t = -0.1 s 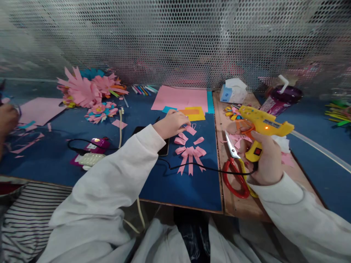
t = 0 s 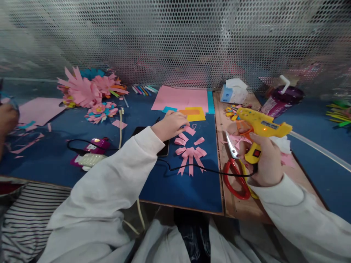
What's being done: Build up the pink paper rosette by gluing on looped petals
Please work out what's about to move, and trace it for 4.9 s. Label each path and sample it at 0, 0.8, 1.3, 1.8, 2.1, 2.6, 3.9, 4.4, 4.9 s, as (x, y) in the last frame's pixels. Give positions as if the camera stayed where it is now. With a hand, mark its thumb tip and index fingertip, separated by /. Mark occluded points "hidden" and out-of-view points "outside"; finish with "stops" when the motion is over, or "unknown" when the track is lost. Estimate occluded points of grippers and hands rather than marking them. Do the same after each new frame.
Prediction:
yellow hot glue gun: (262, 126) (241, 155) (243, 157) (241, 157) (240, 158) (236, 157) hidden hidden (90, 125)
looped pink paper petal: (190, 131) (192, 132) (193, 132) (192, 131) (192, 130) (192, 128) hidden (90, 69) (114, 79)
left hand: (185, 129)/(187, 128) (189, 138)/(191, 134) (191, 140)/(192, 136) (190, 139)/(192, 135) (189, 138)/(192, 134) (189, 137)/(190, 132) (113, 82)/(99, 67) (139, 92)/(137, 80) (148, 96)/(141, 86)
right hand: (249, 134)/(243, 134) (224, 156)/(222, 159) (224, 161)/(223, 164) (224, 160)/(224, 167) (223, 161)/(228, 172) (222, 160)/(223, 166) unknown

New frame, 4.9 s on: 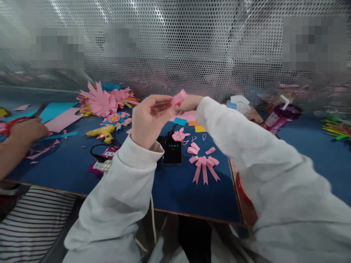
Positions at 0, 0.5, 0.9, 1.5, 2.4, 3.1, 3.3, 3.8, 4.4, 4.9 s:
pink paper rosette: (179, 135) (179, 135) (180, 134) (232, 162) (237, 201) (230, 200) stops
looped pink paper petal: (179, 97) (182, 121) (178, 119) (203, 150) (225, 183) stops
left hand: (180, 108)/(174, 100) (186, 127)/(179, 121) (181, 125)/(175, 120) (203, 152)/(204, 149) (222, 177)/(226, 179) (221, 176)/(227, 183) (219, 174)/(227, 183) stops
right hand: (176, 114)/(173, 113) (182, 132)/(187, 133) (180, 135)/(185, 134) (231, 159)/(230, 159) (246, 204)/(244, 199) (240, 203)/(239, 199) (240, 203)/(238, 199) (238, 204)/(236, 200) (237, 202)/(236, 198) (239, 201)/(237, 194)

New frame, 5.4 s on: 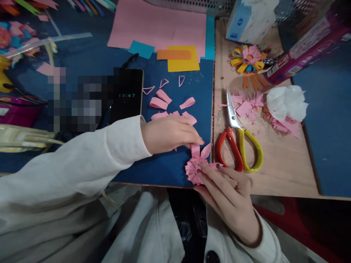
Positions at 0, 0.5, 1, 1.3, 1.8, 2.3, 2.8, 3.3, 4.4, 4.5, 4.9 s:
pink paper rosette: (197, 169) (197, 169) (197, 169) (197, 169) (205, 166) (213, 132) (208, 152) (205, 159) stops
looped pink paper petal: (195, 150) (196, 150) (197, 150) (197, 150) (198, 147) (198, 113) (203, 130) (205, 141) (203, 141) stops
left hand: (191, 140)/(202, 147) (190, 140)/(200, 147) (190, 140)/(201, 146) (191, 141)/(202, 145) (189, 134)/(205, 127) (199, 145)/(206, 107) (198, 155)/(202, 107) (195, 159)/(206, 112) stops
right hand: (202, 186)/(199, 175) (198, 185)/(197, 172) (198, 182)/(196, 170) (197, 182)/(196, 172) (212, 187)/(204, 184) (228, 138)/(219, 127) (221, 150)/(218, 138) (204, 154)/(203, 153) (199, 155)/(200, 153) (199, 156)/(200, 152) (200, 157)/(203, 153)

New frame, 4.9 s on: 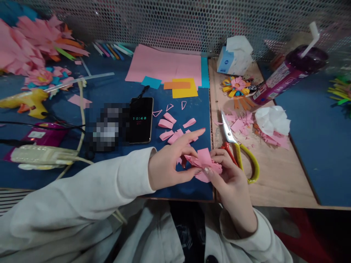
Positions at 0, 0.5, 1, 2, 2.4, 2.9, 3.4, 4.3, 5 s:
pink paper rosette: (207, 169) (207, 167) (211, 153) (203, 162) (192, 143) (178, 124) (178, 128) stops
looped pink paper petal: (204, 156) (204, 156) (196, 144) (198, 148) (188, 122) (177, 111) (176, 115) (178, 116) (180, 117)
left hand: (200, 171)/(205, 131) (198, 168)/(207, 128) (205, 176)/(213, 165) (200, 163)/(195, 157) (191, 140)/(183, 135) (169, 118)/(169, 112) (173, 125)/(170, 114) unknown
right hand: (204, 168)/(206, 165) (208, 169)/(210, 167) (207, 169)/(209, 154) (210, 168)/(211, 163) (208, 141)/(204, 140) (188, 118)/(189, 118) (188, 122)/(187, 121) (193, 127)/(193, 129) (198, 122)/(191, 121)

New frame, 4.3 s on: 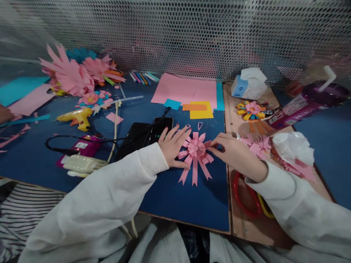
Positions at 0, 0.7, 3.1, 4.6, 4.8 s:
yellow hot glue gun: (78, 117) (78, 117) (70, 58) hidden (260, 109)
looped pink paper petal: (214, 148) (214, 148) (214, 148) (216, 130) (204, 125)
right hand: (209, 147)/(210, 149) (214, 142)/(207, 141) (225, 129)/(221, 125) unknown

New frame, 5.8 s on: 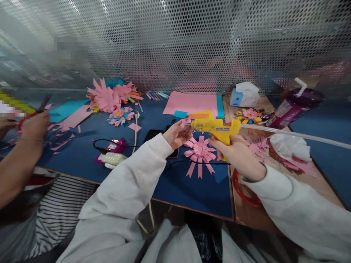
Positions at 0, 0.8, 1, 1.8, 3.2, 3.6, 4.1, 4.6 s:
right hand: (207, 139)/(214, 149) (209, 142)/(213, 149) (209, 142)/(214, 150) (210, 145)/(210, 145) (209, 144)/(209, 143) (209, 143)/(208, 144) (207, 142)/(206, 140) (208, 141)/(208, 144)

